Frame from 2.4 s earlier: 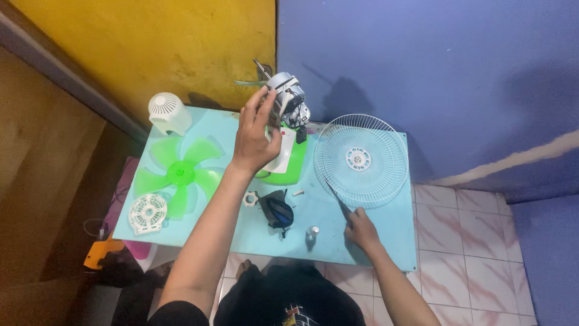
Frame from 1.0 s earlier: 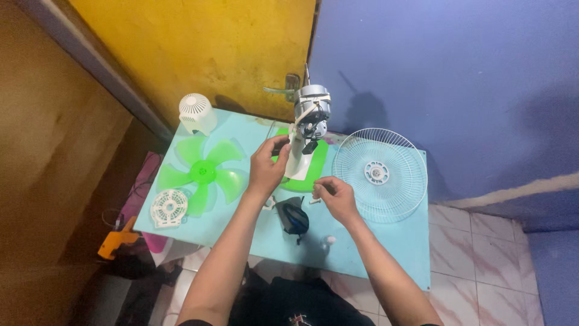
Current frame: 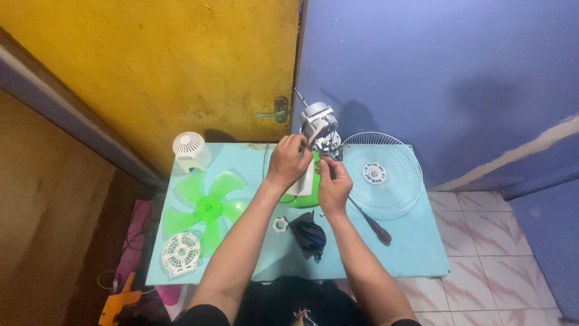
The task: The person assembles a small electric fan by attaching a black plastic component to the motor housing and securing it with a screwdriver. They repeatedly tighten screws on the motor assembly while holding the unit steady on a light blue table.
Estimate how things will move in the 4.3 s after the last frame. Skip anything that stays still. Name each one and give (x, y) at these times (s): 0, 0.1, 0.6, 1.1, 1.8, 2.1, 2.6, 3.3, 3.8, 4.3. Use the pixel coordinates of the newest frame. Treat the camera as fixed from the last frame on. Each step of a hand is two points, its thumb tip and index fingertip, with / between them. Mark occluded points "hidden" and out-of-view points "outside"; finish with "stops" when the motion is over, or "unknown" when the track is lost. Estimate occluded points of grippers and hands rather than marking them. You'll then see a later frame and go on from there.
left hand: (308, 149)/(305, 143) (309, 149)/(305, 143) (315, 149)/(307, 141) (323, 147)/(314, 141) (323, 148)/(317, 148) (318, 148)/(314, 145) (311, 147)/(311, 142) stops
right hand: (322, 162)/(321, 159) (324, 159)/(323, 156) (323, 153)/(321, 151) (345, 159)/(345, 157) (329, 145)/(343, 122) (346, 147)/(351, 135) (319, 170)/(321, 167) (317, 153)/(321, 153) (318, 151)/(319, 148) (318, 153)/(319, 148)

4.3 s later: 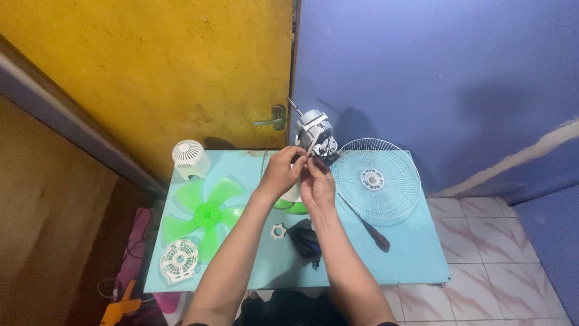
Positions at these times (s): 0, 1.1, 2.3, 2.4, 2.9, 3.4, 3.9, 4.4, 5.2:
long screwdriver with dark red handle: (369, 228) (369, 228) (369, 228) (369, 228) (369, 228) (369, 228) (361, 225) (364, 230) (378, 205)
left hand: (304, 158)/(303, 154) (312, 155)/(326, 129) (312, 154)/(326, 131) (311, 156)/(325, 131) (312, 157)/(324, 131) (312, 154)/(322, 126) (314, 153)/(319, 123) stops
right hand: (312, 161)/(312, 156) (314, 160)/(316, 148) (317, 158)/(315, 148) (316, 158)/(314, 148) (317, 158)/(316, 149) (317, 169)/(314, 163) (364, 237)/(365, 232) (373, 246)/(374, 236) (384, 220)/(387, 206)

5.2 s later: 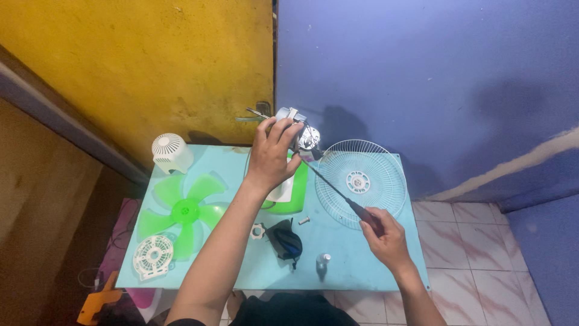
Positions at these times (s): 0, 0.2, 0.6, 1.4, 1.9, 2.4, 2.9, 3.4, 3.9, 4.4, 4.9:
long screwdriver with dark red handle: (356, 208) (357, 201) (356, 199) (357, 196) (358, 191) stops
right hand: (363, 224)/(367, 210) (362, 215)/(367, 201) (362, 212)/(366, 198) (364, 210)/(366, 197) (366, 205)/(367, 193) (368, 203)/(370, 191) (362, 205)/(367, 191) (363, 204)/(367, 192) (363, 205)/(368, 191) (364, 204)/(368, 191) (372, 207)/(383, 188)

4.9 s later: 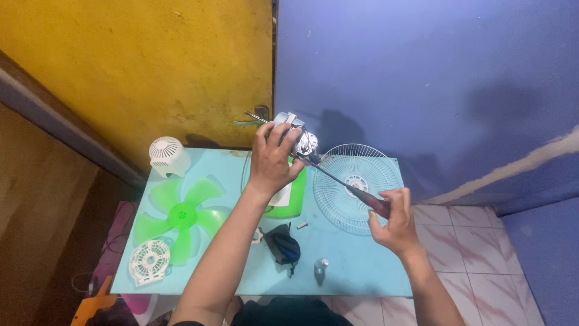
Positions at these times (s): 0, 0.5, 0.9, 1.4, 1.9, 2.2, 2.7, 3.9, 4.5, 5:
right hand: (372, 212)/(383, 193) (382, 214)/(392, 200) (383, 211)/(388, 195) (389, 201)/(394, 187) (387, 202)/(385, 190) (383, 194)/(382, 187) (382, 209)/(389, 196) (380, 209)/(391, 193) (381, 207)/(388, 193) (390, 202)/(389, 192)

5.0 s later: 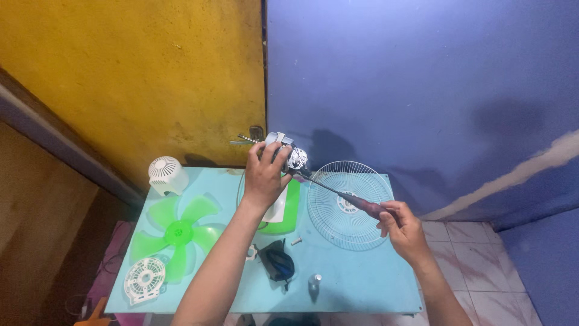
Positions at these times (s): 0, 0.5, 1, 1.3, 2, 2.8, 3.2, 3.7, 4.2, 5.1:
long screwdriver with dark red handle: (354, 200) (352, 199) (353, 200) (353, 202) (353, 202) (351, 203) (350, 206) (348, 208) (358, 242) (334, 252)
left hand: (288, 174)/(289, 148) (287, 174)/(289, 149) (287, 174)/(289, 148) (288, 175)/(289, 148) (287, 173)/(288, 147) (287, 174)/(289, 149) (289, 173)/(290, 149) (287, 175)/(290, 150) (270, 176)/(262, 147) (265, 234)/(258, 227)
right hand: (381, 214)/(380, 205) (380, 217)/(380, 204) (375, 222)/(378, 205) (375, 221)/(376, 204) (367, 217)/(369, 202) (374, 208)/(364, 211) (359, 220)/(361, 207) (356, 220)/(358, 208) (358, 252)/(364, 246) (335, 261)/(340, 252)

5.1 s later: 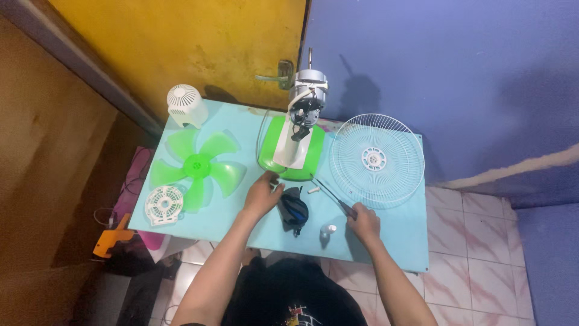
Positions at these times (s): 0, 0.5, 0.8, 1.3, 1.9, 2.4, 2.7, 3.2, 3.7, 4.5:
long screwdriver with dark red handle: (346, 209) (346, 205) (341, 198) (349, 202) stops
black and blue pouch: (293, 209) (294, 206) (290, 205) (291, 212) (295, 222) (301, 218) (297, 211) (287, 218) (282, 219) (285, 227)
left hand: (284, 184)/(277, 176) (290, 231)/(286, 208) (290, 228)/(297, 207) (282, 230)/(288, 218) (297, 209)/(296, 197) (299, 207)/(295, 198) (288, 200)/(286, 198) (287, 208)/(282, 202) (274, 220)/(269, 204) (307, 156)/(291, 140)
right hand: (348, 218)/(354, 210) (347, 215)/(352, 204) (343, 211)/(345, 202) (334, 202)/(336, 194) (355, 197)/(356, 192) (372, 200)/(373, 195) (369, 202)/(370, 197) (307, 210)/(306, 206) (305, 203)/(305, 199) (313, 175)/(315, 172)

